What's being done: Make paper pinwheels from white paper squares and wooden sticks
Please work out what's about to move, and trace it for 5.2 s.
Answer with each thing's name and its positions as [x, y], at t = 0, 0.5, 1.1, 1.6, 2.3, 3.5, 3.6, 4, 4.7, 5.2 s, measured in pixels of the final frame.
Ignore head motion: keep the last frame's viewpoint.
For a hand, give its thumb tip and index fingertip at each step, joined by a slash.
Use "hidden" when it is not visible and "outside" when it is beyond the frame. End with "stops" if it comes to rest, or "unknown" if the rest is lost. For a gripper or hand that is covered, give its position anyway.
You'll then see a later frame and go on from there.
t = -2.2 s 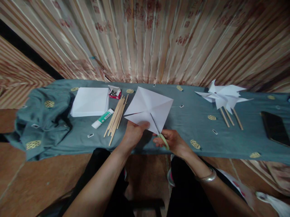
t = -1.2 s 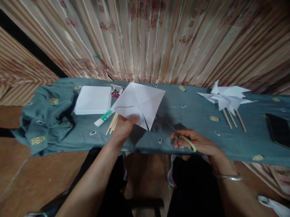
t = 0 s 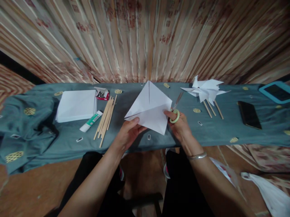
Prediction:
white paper square with diagonal slits: [150, 108] [131, 102] [128, 99] [130, 100] [129, 101] [132, 103] [133, 103] [132, 104] [133, 104] [135, 105]
green-handled scissors: [174, 109] [158, 124] [152, 131] stops
left hand: [140, 116]/[141, 113] [121, 104]/[120, 100] [119, 104]/[118, 97] [120, 104]/[119, 98] [119, 105]/[117, 97] [121, 106]/[120, 99] [122, 107]/[121, 100] [121, 106]/[121, 100] [122, 107]/[121, 100] [124, 108]/[125, 102]
right hand: [162, 111]/[166, 110] [156, 127]/[151, 129] [151, 138]/[147, 139] [150, 137]/[146, 139] [148, 138]/[146, 138] [147, 140]/[146, 137] stops

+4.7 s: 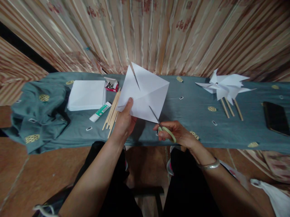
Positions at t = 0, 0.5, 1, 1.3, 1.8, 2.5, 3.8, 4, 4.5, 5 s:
white paper square with diagonal slits: [143, 96] [145, 97] [147, 98] [147, 98] [147, 98] [147, 98] [160, 104] [153, 108] [132, 92] [139, 94]
green-handled scissors: [160, 125] [161, 125] [161, 125] [161, 125] [161, 125] [162, 126] [188, 103] [179, 105] [164, 125] [161, 126]
left hand: [132, 98]/[131, 91] [134, 100]/[135, 93] [135, 100]/[134, 94] [135, 100]/[135, 94] [135, 100]/[135, 94] [136, 100]/[135, 94] [151, 113]/[157, 109] [155, 111]/[154, 105] [126, 95]/[122, 86] [131, 96]/[128, 89]
right hand: [155, 134]/[155, 132] [156, 133]/[155, 132] [155, 133]/[153, 132] [155, 133]/[153, 131] [155, 132]/[154, 132] [155, 133]/[153, 132] [173, 105]/[176, 105] [166, 108]/[170, 105] [159, 132]/[158, 132] [157, 135]/[157, 137]

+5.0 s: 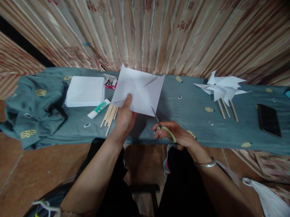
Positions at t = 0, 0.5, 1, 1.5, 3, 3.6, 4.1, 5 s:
white paper square with diagonal slits: [138, 92] [139, 92] [139, 92] [139, 92] [137, 91] [144, 95] [143, 94] [149, 100]
left hand: [130, 94]/[128, 87] [131, 95]/[131, 88] [131, 95]/[131, 88] [132, 95]/[133, 89] [130, 94]/[127, 87] [135, 97]/[136, 92] [135, 97]/[136, 91] [140, 101]/[141, 96]

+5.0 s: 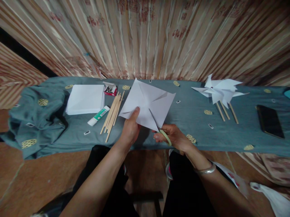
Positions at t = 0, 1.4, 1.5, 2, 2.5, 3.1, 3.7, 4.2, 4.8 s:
white paper square with diagonal slits: [147, 105] [145, 105] [145, 105] [136, 101] [148, 111] [148, 114] [149, 116] stops
green-handled scissors: [160, 130] [159, 128] [159, 129] [173, 127] [189, 115] stops
left hand: [139, 107]/[139, 102] [137, 107]/[139, 102] [137, 107]/[139, 102] [129, 104]/[128, 97] [141, 113]/[139, 108] [144, 116]/[139, 110] [147, 120]/[146, 116] [147, 120]/[147, 121] [144, 116]/[141, 109]
right hand: [152, 137]/[153, 136] [150, 137]/[152, 136] [150, 137]/[152, 137] [165, 134]/[167, 130] [187, 121]/[192, 114] [189, 120]/[195, 113] [189, 116]/[191, 112] [162, 121]/[158, 117] [162, 122]/[158, 118]

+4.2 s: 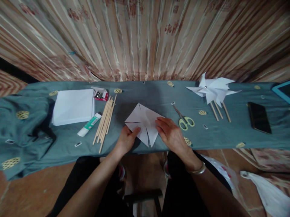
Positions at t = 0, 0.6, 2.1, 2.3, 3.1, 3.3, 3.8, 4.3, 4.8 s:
green and white glue stick: [91, 124] [91, 124] [90, 119] [118, 121] [150, 125] [155, 118] [157, 116] [152, 115] [150, 114]
white glue stick cap: [82, 133] [82, 133] hidden [111, 129] [140, 132] [138, 130] hidden hidden hidden
left hand: [142, 127]/[142, 127] [138, 124]/[135, 115] [95, 122]/[93, 115] [116, 123]/[120, 119] [151, 132]/[151, 129] [149, 131]/[149, 126] [136, 127]/[143, 122] [143, 134]/[148, 128] [143, 133]/[147, 128]
right hand: [157, 127]/[153, 123] [158, 128]/[153, 123] [147, 123]/[142, 121] [144, 123]/[142, 119] [152, 121]/[151, 120] [157, 115]/[156, 115] [161, 110]/[159, 113] [147, 115]/[151, 114] [143, 118]/[147, 115]

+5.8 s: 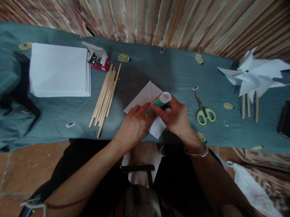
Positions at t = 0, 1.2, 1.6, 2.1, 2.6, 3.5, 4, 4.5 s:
green and white glue stick: [161, 101] [164, 102] [162, 102] [161, 103] [183, 101] [163, 117] [102, 100] [94, 103]
white glue stick cap: hidden hidden hidden hidden [147, 117] [149, 121] [88, 112] [80, 115]
left hand: [149, 121]/[155, 114] [150, 122]/[156, 115] [149, 121]/[156, 115] [149, 121]/[157, 114] [154, 119]/[157, 101] [159, 124]/[158, 104] [108, 105]/[106, 95] unknown
right hand: [151, 106]/[156, 104] [155, 107]/[159, 103] [153, 107]/[157, 103] [152, 109]/[155, 105] [188, 94]/[178, 98] [164, 117]/[160, 112] [170, 124]/[167, 115] [164, 137]/[159, 123]

